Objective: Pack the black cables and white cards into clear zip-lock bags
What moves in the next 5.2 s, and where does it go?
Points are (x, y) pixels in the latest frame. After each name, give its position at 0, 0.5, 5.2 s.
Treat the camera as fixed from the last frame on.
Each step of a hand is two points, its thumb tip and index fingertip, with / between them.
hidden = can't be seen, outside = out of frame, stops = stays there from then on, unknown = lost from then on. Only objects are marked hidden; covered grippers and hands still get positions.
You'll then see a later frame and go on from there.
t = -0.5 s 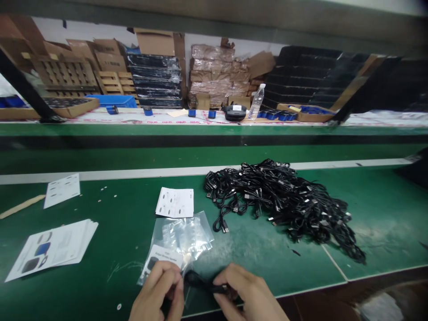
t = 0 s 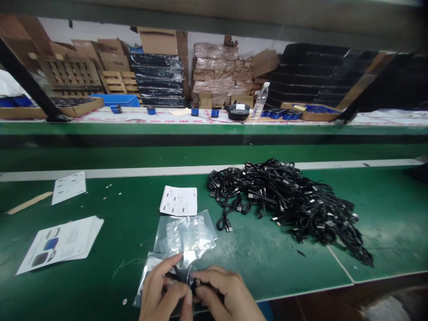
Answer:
right hand: (199, 291)/(186, 290) (199, 284)/(192, 286) (184, 278)/(183, 285)

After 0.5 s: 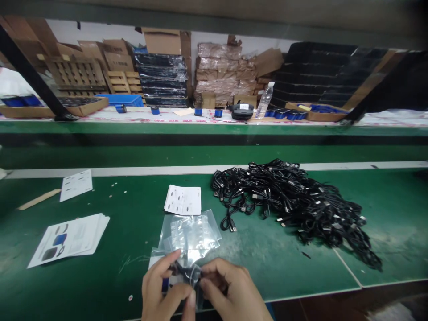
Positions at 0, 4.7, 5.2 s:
right hand: (203, 283)/(196, 284) (188, 277)/(188, 283) (185, 284)/(178, 295)

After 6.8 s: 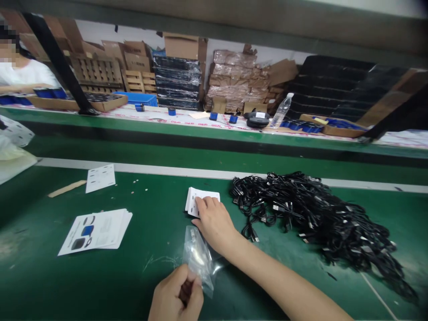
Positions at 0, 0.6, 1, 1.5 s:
clear zip-lock bag: (199, 259) (199, 257) (199, 258) (183, 249)
folded white printed card: (202, 201) (202, 202) (205, 204) (208, 280)
left hand: (196, 276)/(195, 297) (200, 273)/(198, 294) (201, 267)/(198, 282) (190, 254)/(190, 266)
right hand: (197, 220)/(197, 201) (198, 219)/(201, 208) (217, 210)/(211, 215) (218, 278)/(225, 291)

